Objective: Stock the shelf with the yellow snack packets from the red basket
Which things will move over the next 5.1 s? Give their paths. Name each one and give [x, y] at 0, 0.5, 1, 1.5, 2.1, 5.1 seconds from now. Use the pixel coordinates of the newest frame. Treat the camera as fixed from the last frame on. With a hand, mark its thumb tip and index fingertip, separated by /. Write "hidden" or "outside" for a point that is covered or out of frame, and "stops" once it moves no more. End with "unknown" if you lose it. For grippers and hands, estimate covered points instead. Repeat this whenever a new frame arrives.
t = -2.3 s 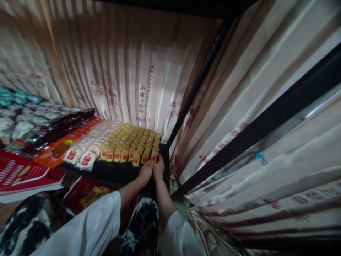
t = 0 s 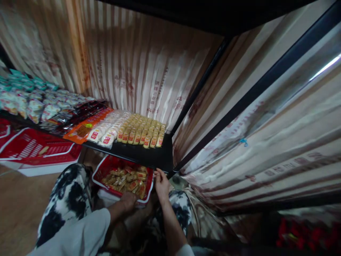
right hand: [158, 173]/[156, 169] [146, 177]/[142, 175] [143, 183]/[145, 186] [157, 157]/[151, 162] [173, 138]/[168, 136] unknown

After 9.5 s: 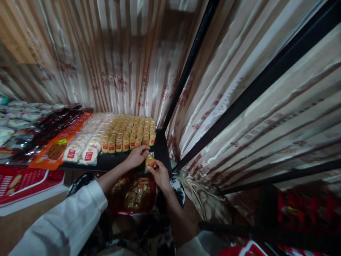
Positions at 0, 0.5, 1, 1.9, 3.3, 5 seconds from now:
yellow snack packet: [150, 162] [155, 144] [153, 143] [152, 141] stops
left hand: [146, 152]/[149, 150] [147, 155]/[151, 151] [146, 156]/[150, 150] [149, 158]/[152, 150] [152, 156]/[153, 150] [142, 196]/[145, 197]
right hand: [149, 167]/[150, 163] [154, 148]/[156, 146] [152, 145]/[154, 142] [154, 142]/[155, 139] [159, 130]/[153, 127] [139, 192]/[138, 189]

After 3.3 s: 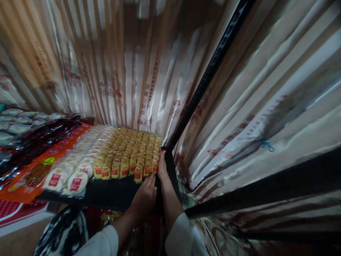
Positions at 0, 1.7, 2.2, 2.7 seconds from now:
left hand: [155, 187]/[157, 177] [139, 246]/[143, 246] [136, 248]/[141, 242] unknown
right hand: [165, 151]/[157, 146] [136, 239]/[135, 232] [139, 237]/[136, 228] [136, 231]/[134, 226]

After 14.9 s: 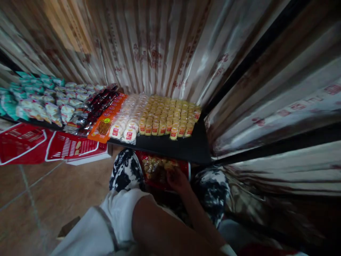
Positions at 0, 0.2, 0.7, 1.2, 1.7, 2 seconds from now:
yellow snack packet: [169, 167] [173, 164] [182, 155] [197, 143] [207, 123] [202, 118]

